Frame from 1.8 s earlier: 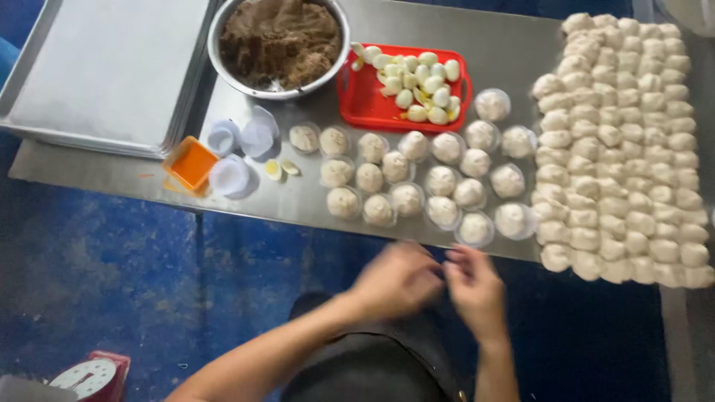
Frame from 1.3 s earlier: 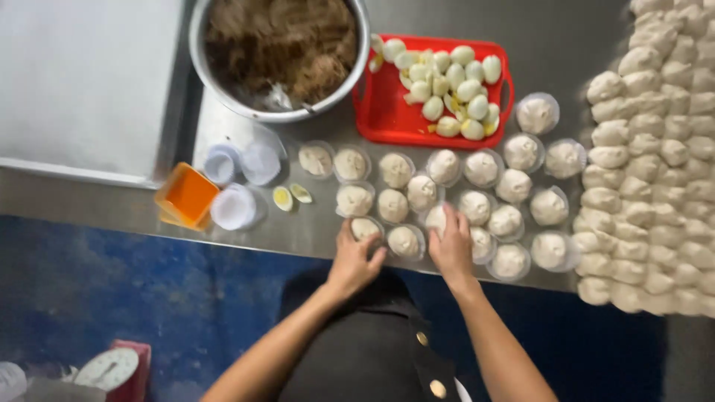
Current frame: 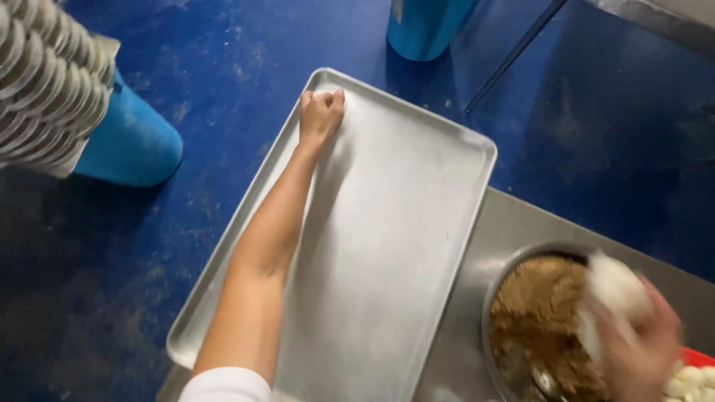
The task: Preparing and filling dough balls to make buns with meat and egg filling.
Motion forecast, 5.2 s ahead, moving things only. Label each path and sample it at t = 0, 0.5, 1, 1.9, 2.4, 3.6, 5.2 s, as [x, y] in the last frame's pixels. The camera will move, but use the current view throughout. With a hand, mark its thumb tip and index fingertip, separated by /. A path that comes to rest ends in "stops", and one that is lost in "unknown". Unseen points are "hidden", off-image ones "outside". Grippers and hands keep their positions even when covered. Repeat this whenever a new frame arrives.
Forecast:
filled bun in paper liner: [617, 286] [368, 108] stops
filled bun in paper liner: [598, 329] [384, 128] [405, 125] stops
filled bun in paper liner: hidden hidden hidden outside outside [387, 168] [387, 168]
filled bun in paper liner: hidden hidden hidden outside outside [458, 146] [458, 146]
filled bun in paper liner: hidden hidden hidden hidden outside [438, 199] [438, 199]
filled bun in paper liner: outside outside outside outside outside outside [369, 252]
left hand: [340, 93]/[339, 105] [336, 106]/[334, 90] [354, 159]/[342, 133] outside outside [396, 195]/[407, 173] [376, 233]/[380, 247]
right hand: [585, 307]/[625, 274] [376, 143]/[389, 104] [455, 294]/[500, 263] outside outside [513, 270]/[556, 252] outside

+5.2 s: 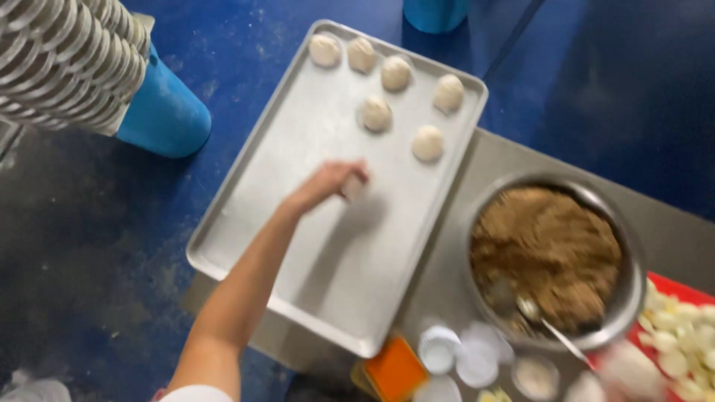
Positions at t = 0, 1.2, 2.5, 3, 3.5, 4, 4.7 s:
filled bun in paper liner: [353, 184] [320, 128] [325, 135] [325, 135] [316, 127] [321, 137] [321, 137]
filled bun in paper liner: [626, 366] [305, 85] stops
filled bun in paper liner: [589, 390] [337, 103] stops
filled bun in paper liner: [535, 377] [535, 377] [525, 381] [329, 167] [281, 128] stops
filled bun in paper liner: hidden hidden outside [533, 285] [360, 165] stops
filled bun in paper liner: hidden hidden hidden [526, 322] [385, 169] [399, 179] [399, 179]
left hand: [357, 164]/[364, 181] [337, 133]/[330, 140] outside/[519, 401] [340, 173]/[341, 179] [333, 145]/[334, 133] [352, 168]/[350, 155] outside
right hand: [584, 377]/[602, 366] [354, 128]/[379, 92] outside [486, 310]/[510, 283] [377, 184]/[378, 143] [562, 304]/[610, 289] outside

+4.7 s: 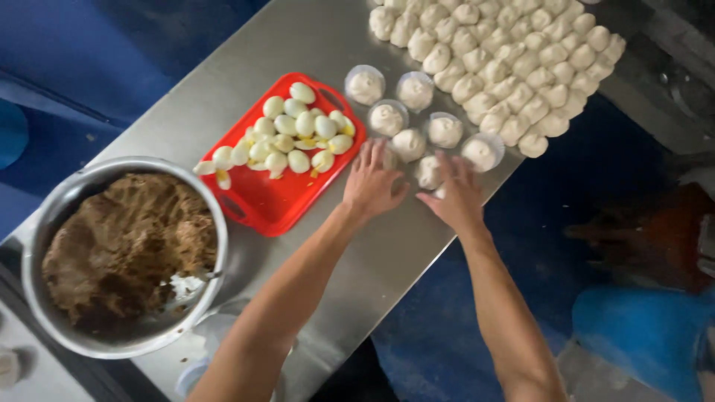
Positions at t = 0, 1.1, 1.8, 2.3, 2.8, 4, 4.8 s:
filled bun in paper liner: [380, 156] outside outside stops
filled bun in paper liner: [430, 172] [110, 386] [25, 398] [25, 398] [25, 398] [25, 398] [35, 383]
filled bun in paper liner: [444, 192] [177, 400] outside outside stops
filled bun in paper liner: [409, 144] [409, 144] [409, 144] [409, 144] [408, 137] outside outside
filled bun in paper liner: [445, 131] [445, 131] [445, 131] [445, 131] [445, 131] outside outside
filled bun in paper liner: [480, 153] [480, 153] [480, 153] [480, 153] [458, 146] outside outside
left hand: [404, 189]/[400, 174] outside outside outside [430, 171]/[425, 160] outside outside
right hand: [422, 196]/[444, 153] outside/[94, 377] outside/[55, 399] [335, 247]/[352, 215] [441, 154]/[460, 114] outside [43, 394]/[25, 381]

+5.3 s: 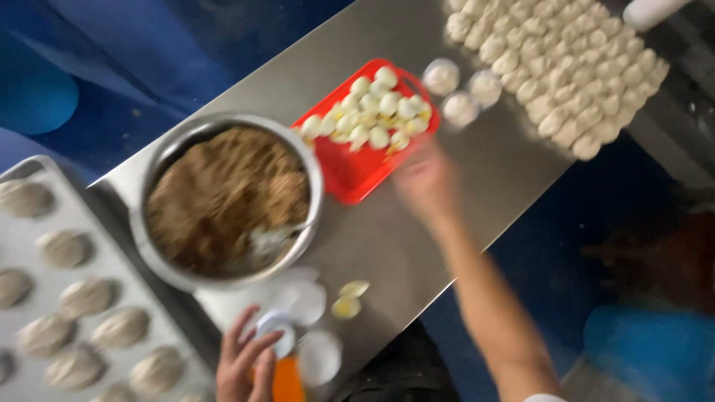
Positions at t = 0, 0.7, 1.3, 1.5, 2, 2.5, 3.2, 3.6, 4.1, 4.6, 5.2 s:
filled bun in paper liner: [45, 335] [45, 335] [45, 335] [45, 335] [45, 335] [45, 335] [32, 341] stops
filled bun in paper liner: [158, 372] [158, 372] [158, 372] [158, 372] [158, 372] [158, 372] [158, 372] [158, 372] [158, 372] [139, 376] [129, 400]
filled bun in paper liner: [459, 109] [461, 109] [429, 205] [402, 256] outside outside outside stops
filled bun in paper liner: [441, 77] [441, 77] [428, 83] [444, 88] [259, 312] outside outside outside outside outside outside
filled bun in paper liner: [484, 88] [475, 86] [446, 91] [408, 144] [294, 308] outside outside stops
left hand: [263, 346]/[271, 331] [482, 136]/[471, 131] [444, 212]/[438, 216] [404, 248]/[408, 258] outside outside outside [58, 399]/[66, 384] outside/[78, 390] outside outside
right hand: [398, 160]/[403, 135] [467, 101]/[474, 70] [434, 102]/[426, 73] [439, 106]/[438, 92] [279, 330]/[264, 299] outside [39, 354]/[14, 321] [72, 322]/[49, 288] [122, 358]/[98, 328] [140, 392]/[132, 362] outside

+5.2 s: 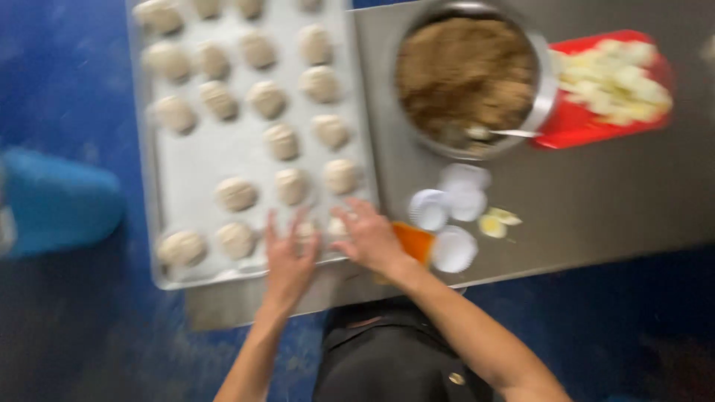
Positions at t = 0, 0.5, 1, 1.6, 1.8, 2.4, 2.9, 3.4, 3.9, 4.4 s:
pair of dough balls: hidden hidden hidden outside outside outside [711, 124] stops
left hand: [319, 235]/[305, 211] [585, 268]/[573, 230] unknown
right hand: [338, 245]/[339, 209] [611, 283]/[609, 252] outside outside outside outside outside outside outside outside

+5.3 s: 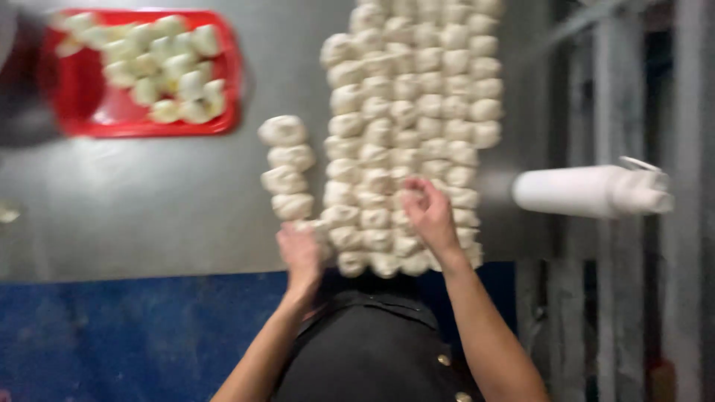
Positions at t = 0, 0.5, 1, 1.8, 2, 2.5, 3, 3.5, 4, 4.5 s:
pair of dough balls: [485, 123] [492, 115] [408, 184] [245, 135] stops
pair of dough balls: [485, 78] [485, 78] [477, 64] [382, 218] [279, 227] [243, 171] [244, 179] stops
pair of dough balls: hidden [480, 29] [480, 29] [480, 29] [480, 29] [480, 29] [464, 45] [321, 202] [261, 225] [260, 217]
pair of dough balls: hidden hidden outside outside outside outside outside [489, 6] [432, 173] [316, 241]
left hand: [306, 228]/[297, 221] [401, 164]/[389, 148] [357, 169]/[409, 156] [260, 181]/[290, 167] [221, 196]/[270, 191] [269, 150]/[253, 140] outside [267, 171]/[317, 164] [250, 218]/[260, 219] [230, 222]/[247, 222]
right hand: [411, 191]/[412, 180] [492, 103]/[507, 100] [473, 64]/[494, 59] [384, 202]/[395, 181] [319, 225]/[327, 183] [479, 28]/[500, 24] outside [423, 23]/[436, 24] [440, 163]/[456, 153] [314, 228]/[324, 215]

